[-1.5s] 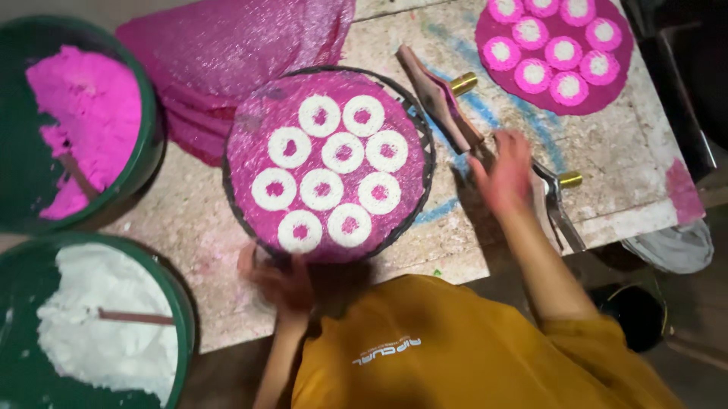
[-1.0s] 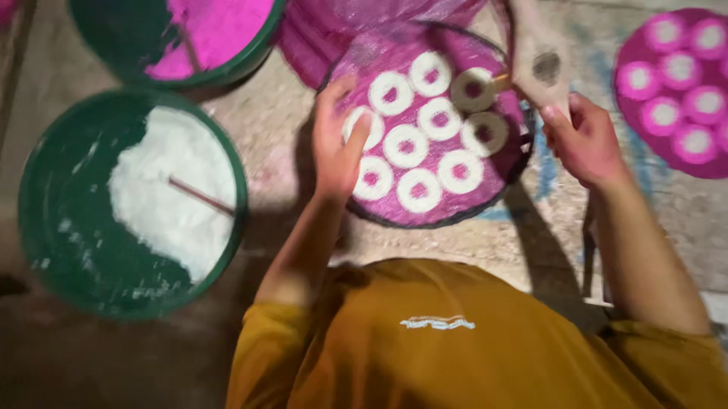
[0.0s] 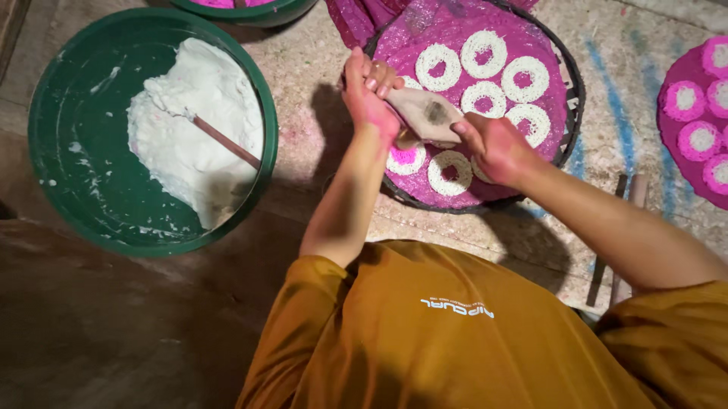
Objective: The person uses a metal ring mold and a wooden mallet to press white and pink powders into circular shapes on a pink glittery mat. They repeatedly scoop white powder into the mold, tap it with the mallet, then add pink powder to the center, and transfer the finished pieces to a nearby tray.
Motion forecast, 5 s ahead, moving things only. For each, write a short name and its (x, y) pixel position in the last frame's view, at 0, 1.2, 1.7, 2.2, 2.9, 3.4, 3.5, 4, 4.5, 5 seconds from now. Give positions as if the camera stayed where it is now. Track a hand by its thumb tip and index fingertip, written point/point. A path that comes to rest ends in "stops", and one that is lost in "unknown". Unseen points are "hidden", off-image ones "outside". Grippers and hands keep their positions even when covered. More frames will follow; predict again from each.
wooden dough press with brass nozzle: (430, 116) (305, 327) (79, 266) outside outside outside outside outside (46, 25) (18, 22)
left hand: (360, 51)/(366, 76) (295, 339)/(321, 309) (63, 254)/(96, 219) outside outside outside outside outside (64, 21)/(68, 8) (46, 21)/(30, 0)
right hand: (456, 124)/(464, 138) (350, 318)/(341, 231) (105, 303)/(162, 254) outside outside outside outside outside outside outside

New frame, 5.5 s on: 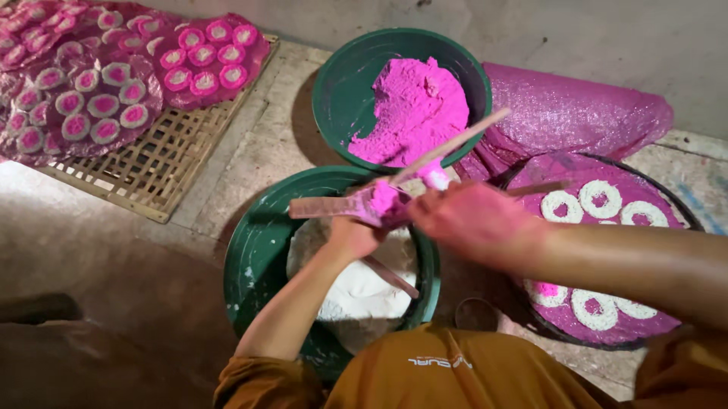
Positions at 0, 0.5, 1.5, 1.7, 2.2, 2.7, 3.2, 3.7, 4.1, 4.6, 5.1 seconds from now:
wooden dough press with brass nozzle: (378, 202) (369, 201) (339, 167) (365, 161) (372, 154) (366, 169) (334, 150) (505, 263) (679, 348) outside outside
flat wooden spatula stick: (500, 193) (520, 200) (521, 185) (406, 179) (421, 191) (456, 174) (426, 144) (412, 143) stops
round black woven tray: (603, 250) (603, 250) (603, 250) (603, 250) (603, 250) (603, 250) (603, 250) (603, 250) (603, 250) (603, 250) (622, 246)
round pink mat with white dough rings: (599, 248) (599, 248) (599, 248) (599, 248) (599, 248) (599, 248) (599, 248) (599, 248) (599, 248) (599, 248) (618, 243)
left hand: (404, 207)/(396, 185) (389, 206)/(387, 178) (366, 169)/(355, 152) (377, 162)/(354, 123) (383, 149)/(367, 116) (359, 151)/(333, 100) (345, 179)/(349, 166) (521, 295)/(518, 263) (686, 389)/(678, 349) (583, 305)/(532, 267) (518, 247)/(505, 218)
right hand: (438, 214)/(418, 199) (441, 218)/(425, 204) (488, 198)/(470, 173) (419, 200)/(399, 165) (427, 203)/(419, 171) (469, 182)/(445, 171) (423, 111)/(424, 85) (628, 284)/(618, 240) (722, 382)/outside outside outside

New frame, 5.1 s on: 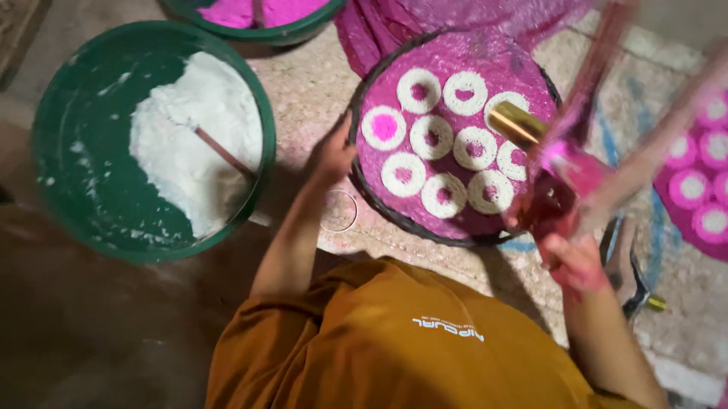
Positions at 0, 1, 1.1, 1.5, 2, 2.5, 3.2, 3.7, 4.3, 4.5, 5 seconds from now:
wooden dough press with brass nozzle: (563, 165) (418, 132) (425, 130) (446, 143) (461, 157) (470, 116) (451, 82) (443, 49) (456, 39) (496, 37) (489, 47)
round black woven tray: (457, 136) (441, 124) stops
round pink mat with white dough rings: (457, 134) (441, 121) stops
left hand: (356, 140)/(345, 108) (326, 58)/(347, 59) (333, 58)/(351, 60) (361, 65)/(381, 62) (387, 74)/(402, 82) (380, 25)/(399, 25) outside/(387, 3) outside outside outside outside
right hand: (552, 244)/(530, 200) (450, 156)/(442, 174) (458, 159)/(456, 196) (486, 174)/(453, 198) (491, 179)/(484, 215) (511, 142)/(479, 162) (480, 103)/(474, 126) (469, 65)/(467, 100) (491, 58)/(469, 106) (535, 56)/(530, 100) (514, 68)/(511, 96)

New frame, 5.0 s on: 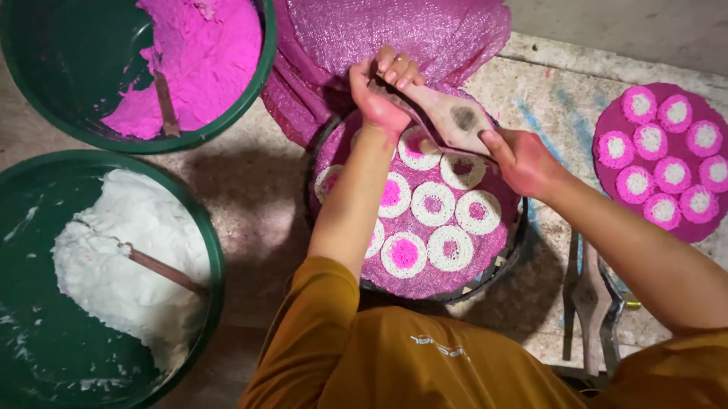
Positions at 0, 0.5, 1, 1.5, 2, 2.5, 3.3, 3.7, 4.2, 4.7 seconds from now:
wooden dough press with brass nozzle: (457, 120) (478, 180) (473, 189) (505, 241) (504, 229) (528, 209) (534, 198) (568, 195) outside outside
left hand: (364, 56)/(379, 71) (388, 118)/(399, 127) (390, 121)/(404, 138) (423, 172)/(432, 185) (427, 156)/(438, 173) (453, 130)/(464, 149) (465, 159)/(483, 192) (466, 222)/(472, 179) outside outside
right hand: (485, 136)/(486, 156) (513, 197)/(510, 226) (499, 207)/(501, 210) (541, 264)/(539, 274) (533, 247)/(533, 246) (559, 229)/(559, 232) (563, 222)/(554, 241) (575, 241)/(561, 225) outside outside

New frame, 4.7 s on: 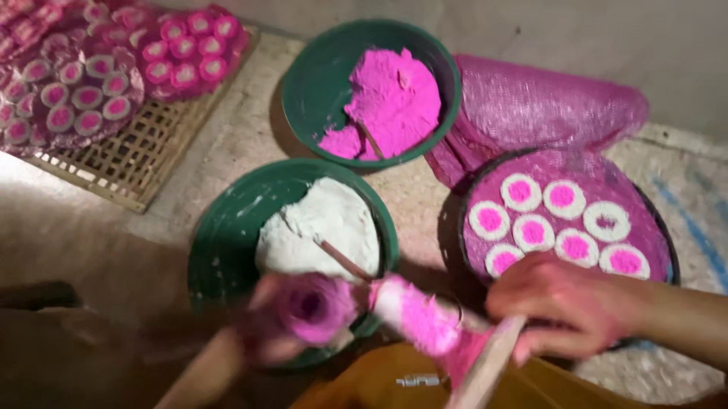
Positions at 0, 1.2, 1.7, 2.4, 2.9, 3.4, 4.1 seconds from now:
wooden dough press with brass nozzle: (398, 324) (288, 108) (281, 111) (345, 187) (349, 192) (305, 152) (269, 113)
flat wooden spatula stick: (371, 141) (368, 123) (379, 147) (419, 188) (457, 195) (378, 202) (383, 173)
left hand: (341, 344)/(351, 321) (307, 110)/(291, 95) (305, 110)/(303, 111) (368, 188)/(367, 168) (361, 193)/(347, 159) (322, 149)/(298, 118) (279, 119)/(258, 100)
right hand: (509, 367)/(519, 329) (369, 148)/(349, 113) (382, 153)/(368, 141) (388, 187)/(371, 174) (393, 201)/(376, 185) (373, 212)/(356, 180) (396, 195)/(375, 171)

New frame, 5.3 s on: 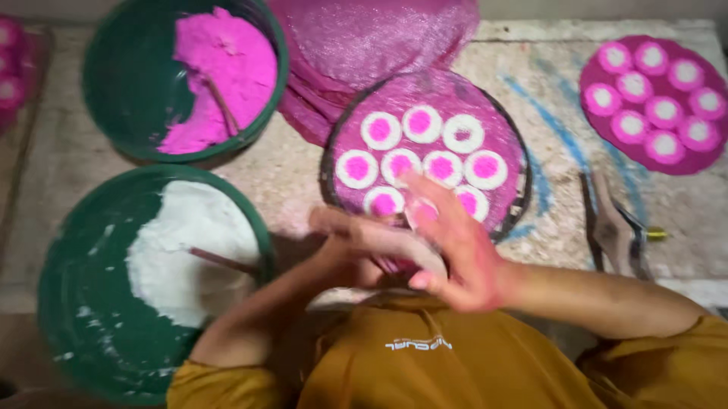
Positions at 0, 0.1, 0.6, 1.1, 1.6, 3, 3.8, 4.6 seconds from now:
wooden dough press with brass nozzle: (404, 250) (435, 219) (523, 116) (491, 98) (492, 90) (529, 74) (510, 85) (510, 85)
round pink mat with white dough rings: (427, 162) (427, 162) (427, 162) (427, 162) (427, 162) (427, 162) (412, 156) (429, 166)
left hand: (425, 305)/(445, 240) (441, 270)/(460, 206) (434, 44)/(454, 37) (410, 35)/(426, 33) (422, 20)/(440, 14) (431, 147)/(440, 123) (348, 201)/(331, 190) (354, 187)/(356, 177)
right hand: (424, 280)/(422, 204) (487, 233)/(451, 170) (575, 116)/(540, 162) (529, 97)/(521, 131) (531, 91)/(524, 131) (533, 107)/(547, 110) (495, 128)/(498, 115) (508, 121)/(510, 115)

